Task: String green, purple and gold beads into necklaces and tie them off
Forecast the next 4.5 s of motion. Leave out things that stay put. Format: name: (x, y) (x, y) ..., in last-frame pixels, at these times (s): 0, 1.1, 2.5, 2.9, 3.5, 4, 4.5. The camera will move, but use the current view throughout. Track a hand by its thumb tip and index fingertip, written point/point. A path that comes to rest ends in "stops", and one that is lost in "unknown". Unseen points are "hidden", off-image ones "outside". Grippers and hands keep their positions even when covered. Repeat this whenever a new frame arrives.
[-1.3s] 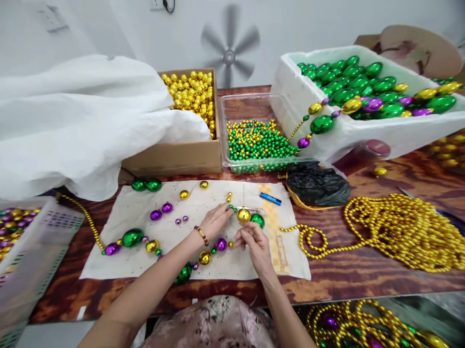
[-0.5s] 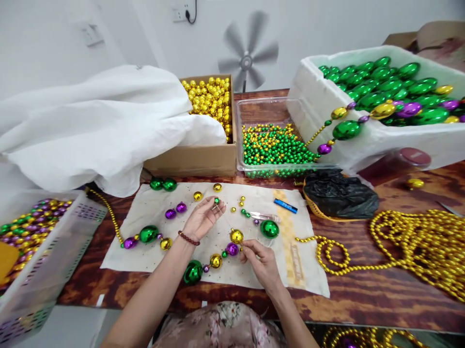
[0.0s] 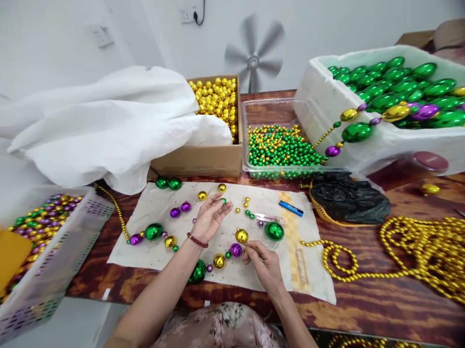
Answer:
long beading needle: (234, 222) (237, 209) (228, 210) (236, 221) (253, 226) (233, 208) (232, 208)
medium gold bead: (242, 236) (247, 230) (238, 235) (237, 227) (255, 232) (251, 236) (251, 236)
small green bead: (223, 201) (242, 220) (233, 224) (235, 216) (251, 222) (244, 226) (244, 226)
medium purple bead: (185, 207) hidden (222, 194) (233, 204) (249, 212) (239, 217) (238, 216)
small gold bead: (238, 210) (238, 210) (238, 210) (235, 207) (232, 202) (229, 198) (229, 197)
right hand: (248, 247)/(244, 250) (251, 241)/(249, 242) (244, 246)/(241, 250) (242, 240)/(238, 240) (258, 240)/(256, 243) (258, 245)/(254, 250) (258, 245)/(254, 252)

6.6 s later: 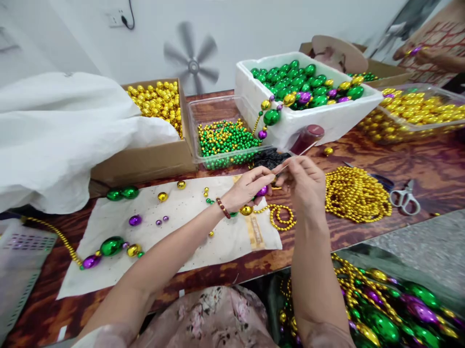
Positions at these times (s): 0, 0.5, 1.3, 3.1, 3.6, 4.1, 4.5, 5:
long beading needle: (304, 152) (309, 145) (293, 164) hidden hidden (284, 32) (183, 73) (166, 115)
partly strung bead necklace: (174, 253) (175, 256) (166, 264) (158, 273) (158, 265) (133, 275) (135, 266) (169, 259)
medium gold bead: (275, 182) hidden hidden hidden (245, 241) (220, 221) (214, 221) (214, 221)
medium purple bead: (261, 191) (260, 191) (262, 226) (238, 215) (243, 226) (206, 221) (198, 227) (198, 227)
left hand: (277, 177)/(273, 183) (274, 176)/(271, 184) (269, 222)/(270, 219) (253, 205)/(258, 214) (244, 213)/(247, 217) (200, 218)/(202, 219) (184, 227)/(188, 230) (178, 229)/(182, 230)
right hand: (292, 158)/(288, 164) (292, 153)/(287, 161) (285, 187)/(283, 194) unknown

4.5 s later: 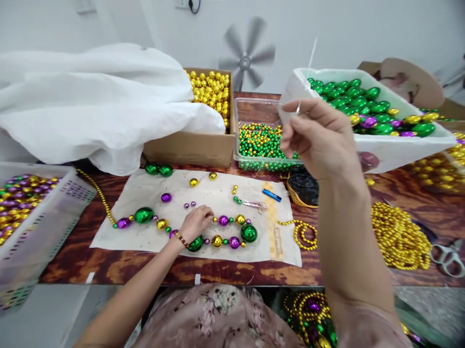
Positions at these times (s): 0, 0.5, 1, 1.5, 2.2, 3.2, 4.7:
long beading needle: (307, 72) (252, 108) (228, 113) (219, 180) (230, 153) (198, 194) (194, 194)
large green oval bead: (166, 170) (166, 170) (166, 170) (165, 168) (172, 175) (179, 169) (182, 174)
left hand: (211, 216)/(214, 219) (203, 216)/(206, 218) (201, 214)/(204, 215) (166, 168)/(162, 162) (179, 179)/(172, 164) (169, 160)/(179, 160) (175, 170)/(178, 163)
right hand: (288, 117)/(285, 109) (242, 138)/(240, 139) (226, 156)/(225, 157) (219, 200)/(218, 202) (228, 170)/(225, 169) (209, 210)/(204, 213) (200, 202)/(196, 205)

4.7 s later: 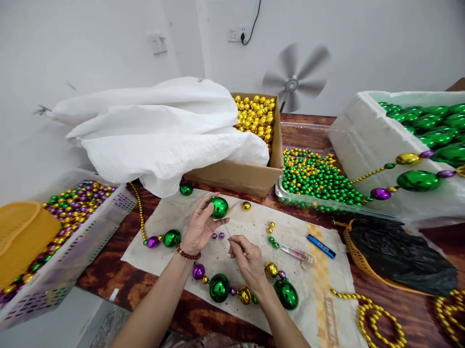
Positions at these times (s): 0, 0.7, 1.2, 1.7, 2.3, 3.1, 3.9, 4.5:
long beading needle: (227, 229) (249, 199) (222, 217) (221, 216) (229, 221) (256, 209) (235, 227) (227, 229)
large green oval bead: (218, 208) (249, 217) (234, 232) (234, 234) (237, 237) (238, 223) stops
small purple bead: (222, 235) (222, 234) (214, 208) (213, 204) (234, 231) hidden (248, 222) (248, 222)
medium gold bead: (225, 210) (225, 210) (225, 210) (225, 210) (225, 210) (225, 209) (217, 202) (212, 199)
left hand: (213, 205)/(216, 195) (222, 236)/(225, 236) (213, 207)/(217, 203) (213, 204)/(214, 200) (227, 213)/(230, 212) (229, 214)/(228, 202) (216, 201)/(218, 195) (207, 187)/(217, 191)
right hand: (232, 242)/(227, 243) (248, 233)/(245, 233) (244, 242)/(240, 246) (244, 245)/(239, 248) (251, 240)/(246, 242) (250, 219)/(245, 225) (242, 243)/(235, 242) (238, 252)/(231, 252)

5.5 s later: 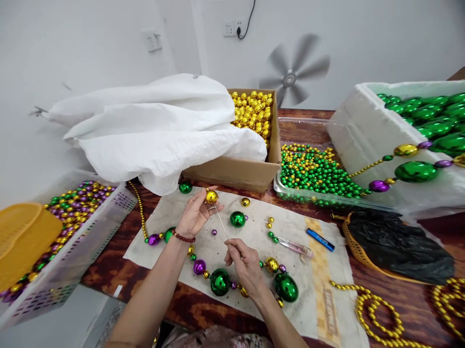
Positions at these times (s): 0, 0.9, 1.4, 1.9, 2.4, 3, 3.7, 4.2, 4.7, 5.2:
long beading needle: (222, 222) (224, 201) (237, 223) (245, 218) (249, 220) (225, 217) (224, 221) (219, 209) (215, 218) (215, 218)
medium gold bead: (211, 197) (230, 217) (240, 237) (249, 239) (251, 238) (235, 237) (228, 232) (229, 230) (224, 237) (225, 237)
small green bead: (271, 234) (271, 234) (271, 234) (271, 234) (275, 236) (215, 200) (218, 211) (224, 220) (218, 225) (219, 225)
medium purple bead: hidden hidden hidden hidden hidden hidden hidden (195, 215) (202, 198) (203, 199)
left hand: (207, 189)/(216, 188) (230, 211)/(236, 209) (254, 218)/(257, 219) (273, 232)/(273, 234) (274, 238)/(276, 238) (214, 197)/(219, 195) (216, 206)/(219, 208) (202, 218)/(198, 214) (199, 193)/(203, 194) (201, 195)/(206, 192)
right hand: (231, 246)/(224, 246) (232, 233)/(227, 236) (243, 249)/(238, 256) (252, 250)/(247, 258) (253, 250)/(247, 257) (241, 250)/(234, 251) (233, 244)/(227, 246) (233, 242)/(230, 247) (229, 248)/(226, 254) (230, 247)/(226, 253)

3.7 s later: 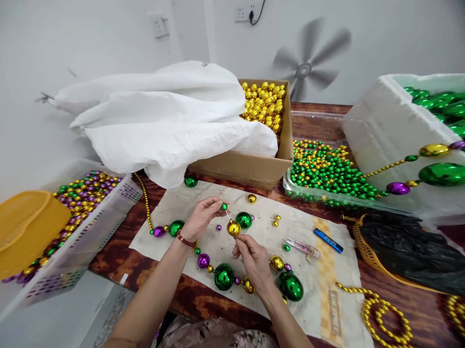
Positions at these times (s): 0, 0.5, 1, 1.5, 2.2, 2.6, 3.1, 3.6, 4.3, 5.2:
long beading needle: (229, 217) (225, 204) (220, 214) (220, 213) (220, 210) (218, 208) (219, 208) (222, 215) (227, 221) (235, 213)
small green bead: (225, 207) (229, 216) (223, 220) (224, 221) (223, 216) (220, 213) (223, 217) (221, 211) (229, 224) (235, 216)
medium purple bead: hidden (199, 209) (208, 192) (210, 194) (215, 199) (212, 197) (211, 194) (217, 201) (223, 216) (231, 206)
small gold bead: (275, 223) (275, 223) (275, 223) (275, 223) (275, 223) (275, 223) (275, 223) (275, 223) (275, 223) (238, 189)
left hand: (222, 202)/(225, 204) (206, 212)/(203, 208) (205, 187)/(208, 189) (207, 189)/(212, 187) (212, 198)/(217, 191) (208, 195)/(212, 184) (208, 192)/(212, 183) (214, 198)/(218, 190) (246, 195)/(248, 194) (241, 189)/(241, 187)
right hand: (238, 241)/(232, 242) (238, 239)/(234, 243) (234, 244)/(230, 250) (235, 244)/(230, 249) (233, 238)/(228, 242) (233, 237)/(228, 243) (233, 238)/(228, 244) (231, 235)/(225, 235) (240, 234)/(236, 238) (246, 235)/(242, 240)

